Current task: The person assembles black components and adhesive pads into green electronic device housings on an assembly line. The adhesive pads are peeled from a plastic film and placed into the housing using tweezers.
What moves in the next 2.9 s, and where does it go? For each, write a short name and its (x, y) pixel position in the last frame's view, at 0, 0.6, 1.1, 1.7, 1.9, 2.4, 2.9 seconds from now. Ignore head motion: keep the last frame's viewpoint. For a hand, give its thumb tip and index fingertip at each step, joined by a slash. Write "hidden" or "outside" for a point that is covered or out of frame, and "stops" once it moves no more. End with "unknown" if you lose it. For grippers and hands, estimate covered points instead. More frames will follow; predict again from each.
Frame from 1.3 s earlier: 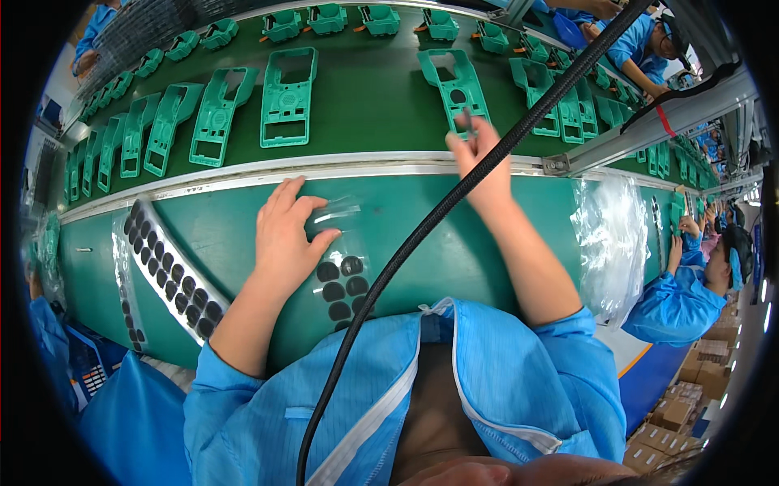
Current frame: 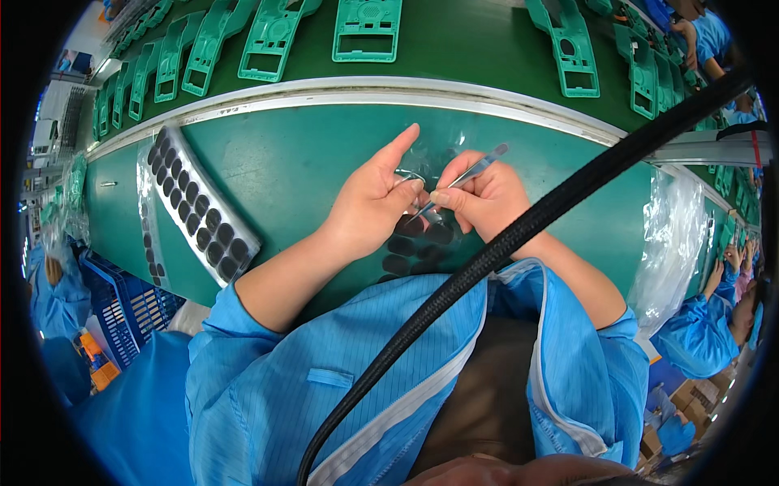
metal tweezers: (460, 181) (492, 189) (495, 167) (508, 170) (487, 168) (486, 144) (492, 130)
round black adhesive pad: (413, 224) (456, 204) (430, 190) (444, 191) (429, 193) (415, 185) (426, 179)
clear film with black pads: (424, 215) (365, 222) stops
green plastic housing: (369, 17) (369, 17) (465, 5) (562, 19) stops
green plastic housing: (273, 34) (273, 34) outside (512, 10) stops
green plastic housing: (209, 51) (209, 51) (209, 51) (209, 51) (230, 30) (278, 27) (438, 192)
left hand: (418, 184)/(410, 136) (276, 157)/(269, 103) (400, 29)/outside (387, 13)/outside (229, 50)/(219, 33) (263, 44)/(271, 43) (386, 207)/(377, 162)
right hand: (436, 193)/(443, 189) (496, 181)/(505, 178) (476, 172)/(483, 169) (485, 175)/(495, 174) (470, 174)/(478, 176) (460, 161)/(477, 148) (465, 148)/(483, 128)

